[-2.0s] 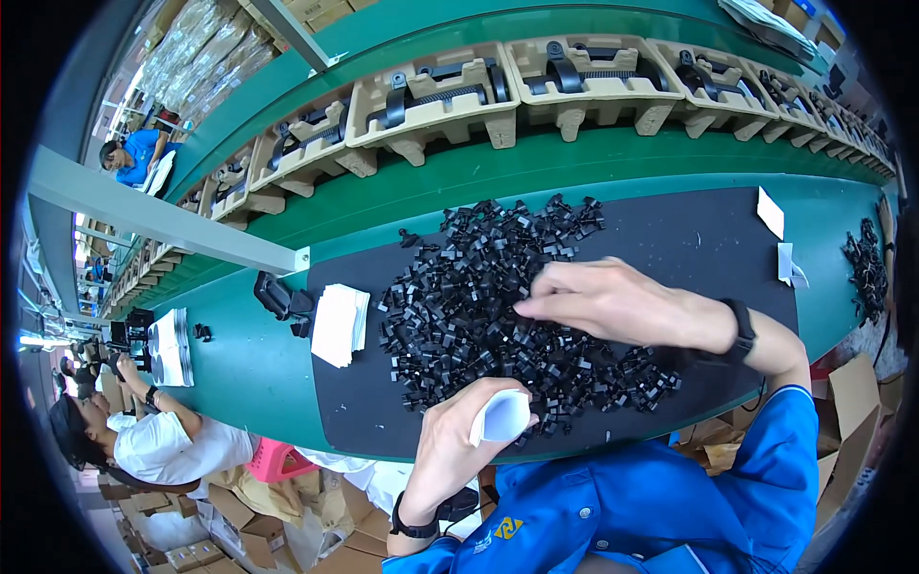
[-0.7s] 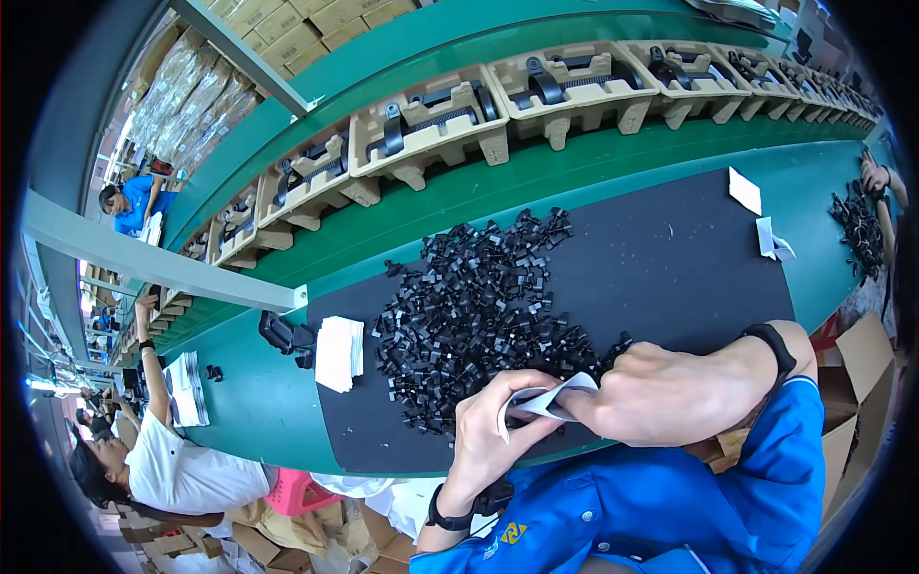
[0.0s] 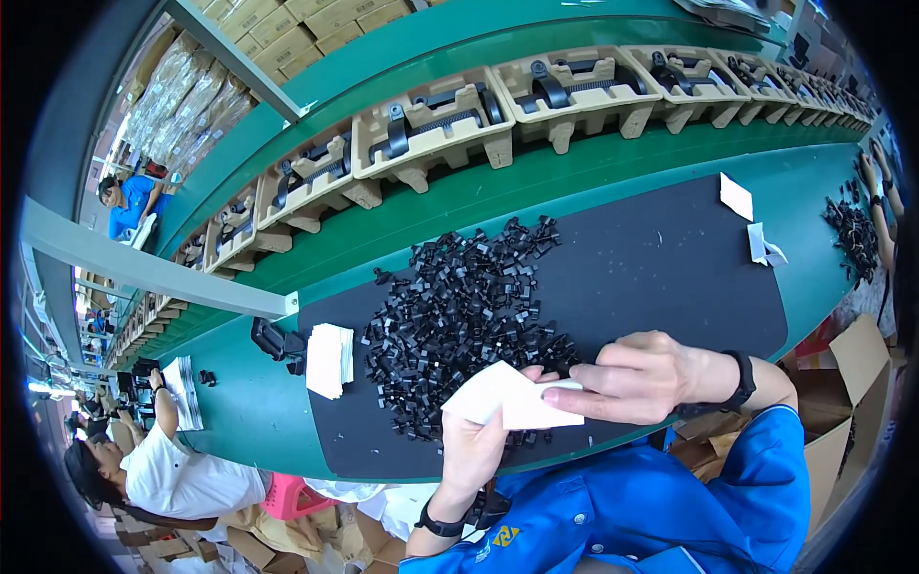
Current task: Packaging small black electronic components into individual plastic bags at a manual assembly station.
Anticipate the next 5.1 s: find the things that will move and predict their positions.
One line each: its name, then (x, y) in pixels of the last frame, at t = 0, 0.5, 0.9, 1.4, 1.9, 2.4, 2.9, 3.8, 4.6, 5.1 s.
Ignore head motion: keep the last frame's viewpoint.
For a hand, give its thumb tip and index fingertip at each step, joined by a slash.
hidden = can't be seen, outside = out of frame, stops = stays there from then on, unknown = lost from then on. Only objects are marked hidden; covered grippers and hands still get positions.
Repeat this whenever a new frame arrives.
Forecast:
small white bag: (546, 405) (562, 401) (562, 394) (656, 121) (659, 64) (668, 78) (668, 78) (668, 78) hidden hidden
small white bag: (481, 392) (490, 399) (513, 409) (423, 317) (437, 312) (521, 373) (514, 436) (452, 426) (515, 433) (512, 428)
left hand: (521, 399)/(526, 373) (539, 407)/(534, 374) (564, 402)/(558, 375) (461, 299)/(480, 294) (448, 296)/(462, 286) (530, 370)/(552, 351) (524, 438)/(541, 406) (489, 415)/(478, 403) (533, 431)/(533, 405) (520, 426)/(520, 398)
right hand: (582, 392)/(560, 387) (593, 395)/(570, 381) (598, 387)/(590, 376) (680, 132)/(691, 132) (658, 68)/(674, 71) (545, 348)/(521, 318) (556, 438)/(530, 425) (518, 296)/(504, 288) (576, 432)/(538, 414) (539, 420)/(511, 390)

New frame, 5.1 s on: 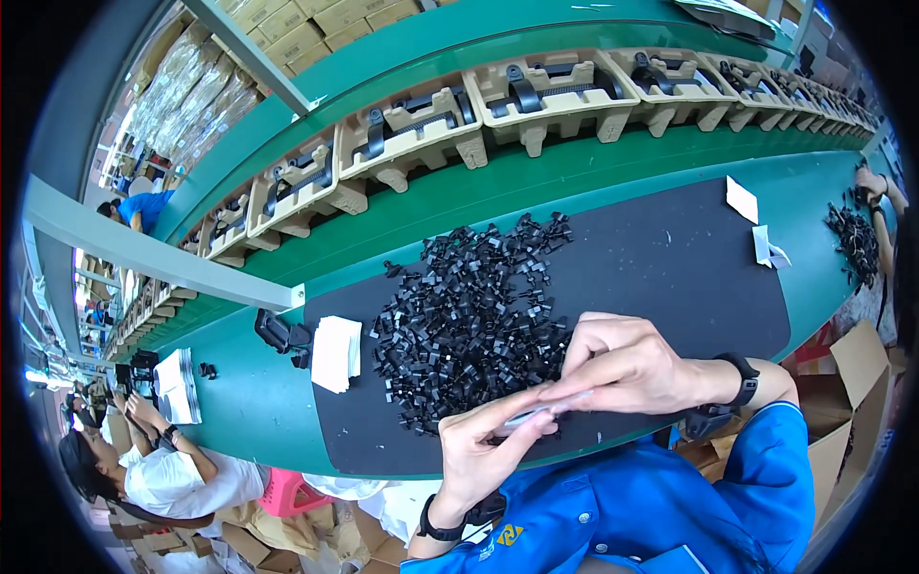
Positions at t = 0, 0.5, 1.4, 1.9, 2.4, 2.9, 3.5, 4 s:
small white bag: (534, 416) (559, 413) (566, 398) (617, 282) (631, 71) hidden hidden hidden
small bunch of white bags: hidden hidden hidden hidden hidden (333, 345) (308, 389) (455, 409)
left hand: (540, 416)/(540, 388) (534, 408)/(562, 383) (552, 382)/(563, 371) (499, 347)/(510, 337) (288, 369)/(267, 354) (356, 376)/(293, 330) (344, 400)/(269, 354) (425, 419)/(447, 356)
right hand: (564, 406)/(538, 375) (599, 392)/(572, 398) (578, 395)/(587, 382) (647, 257)/(653, 254) (643, 68)/(643, 63) (661, 66)/(672, 67) (615, 341)/(616, 315) (486, 463)/(442, 382)

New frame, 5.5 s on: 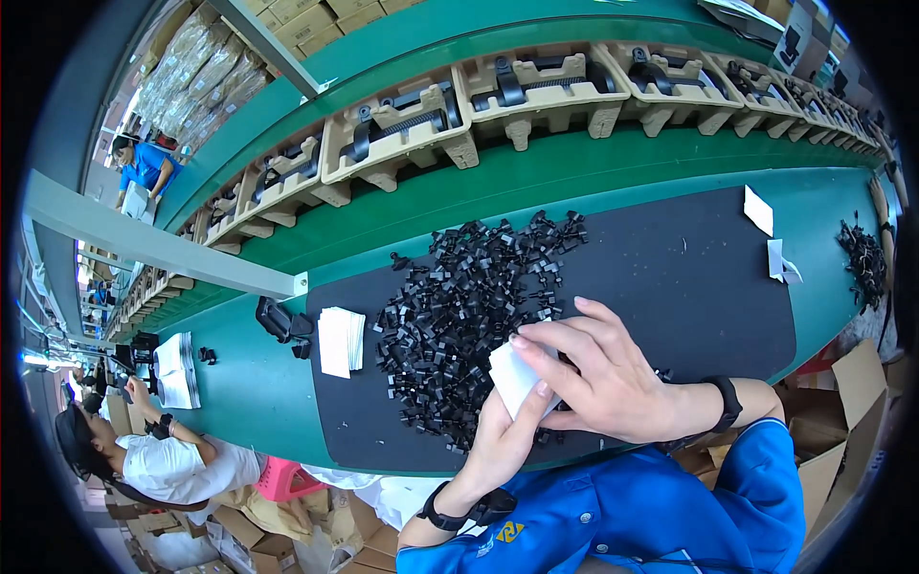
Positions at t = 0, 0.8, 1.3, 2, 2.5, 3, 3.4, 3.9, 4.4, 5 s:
small bunch of white bags: (520, 377) (531, 437) (494, 433) (503, 450) (489, 423) (500, 407) (467, 427) (490, 412) (475, 388) (521, 419)
small white bag: hidden (533, 459) (509, 448) (521, 467) (503, 438) (508, 422) (516, 416) (567, 422) (551, 405) (571, 415)
left hand: (542, 386)/(549, 358) (550, 462)/(556, 402) (522, 434)/(518, 384) (539, 453)/(525, 399) (533, 441)/(502, 374) (525, 435)/(515, 359) (510, 439)/(460, 368) (540, 423)/(522, 376) (522, 403)/(501, 350) (556, 410)/(537, 359)
right hand: (535, 412)/(520, 352) (570, 473)/(565, 458) (565, 297)/(560, 278) (556, 297)/(561, 286) (586, 400)/(571, 388) (556, 435)/(533, 414) (549, 447)/(536, 422) (579, 420)/(570, 408) (588, 405)/(556, 388) (588, 413)/(587, 401)

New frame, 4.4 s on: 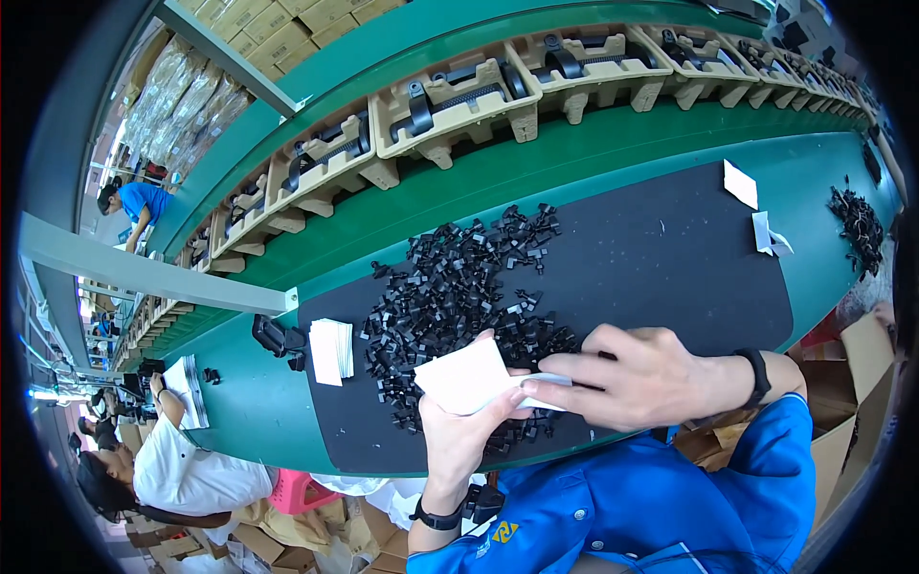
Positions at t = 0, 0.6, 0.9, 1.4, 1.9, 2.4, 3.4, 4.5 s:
small bunch of white bags: (464, 377) (511, 406) (534, 331) (409, 306) (418, 334) (529, 318) (501, 409) (509, 409)
small white bag: (543, 390) (563, 398) (630, 319) (657, 17) hidden hidden hidden hidden
left hand: (513, 390)/(489, 337) (549, 395)/(521, 341) (524, 320)/(525, 308) (420, 288)/(424, 286) (426, 313)/(429, 307) (553, 333)/(530, 287) (548, 416)/(521, 359) (531, 403)/(526, 353)
right hand: (581, 387)/(545, 371) (582, 395)/(579, 382) (649, 290)/(649, 284) (669, 19)/(672, 19) (669, 27)/(673, 16) (565, 339)/(539, 293) (567, 281)/(577, 260) (577, 428)/(562, 409)

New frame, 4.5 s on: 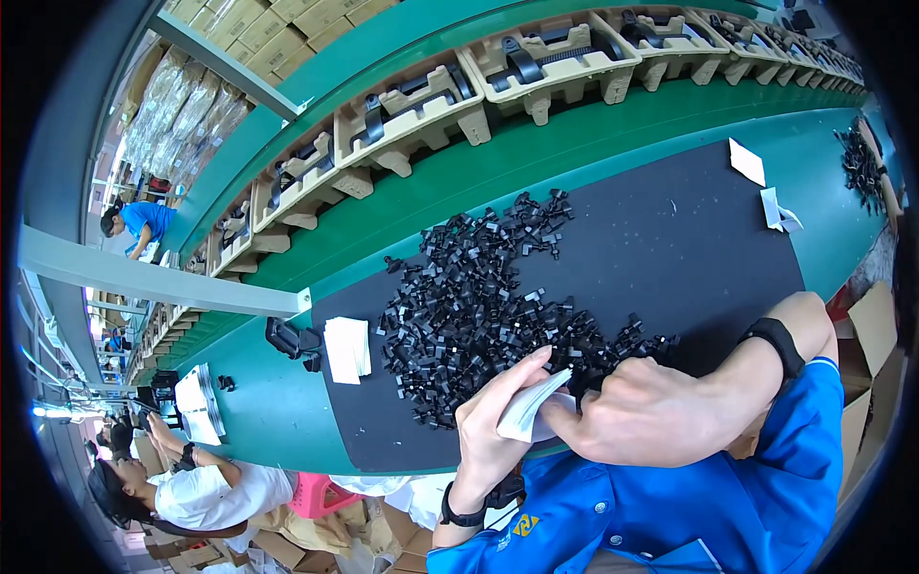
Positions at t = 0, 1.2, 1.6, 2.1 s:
small bunch of white bags: (528, 403) (467, 432) (452, 381) (424, 393)
small white bag: (550, 419) (547, 416) (510, 397) (503, 395)
left hand: (550, 396)/(543, 348) (527, 428)/(449, 360) (490, 390)/(456, 341) (476, 394)/(437, 346)
right hand: (595, 418)/(580, 401) (554, 420)/(527, 393) (550, 382)/(523, 375) (538, 396)/(500, 382)

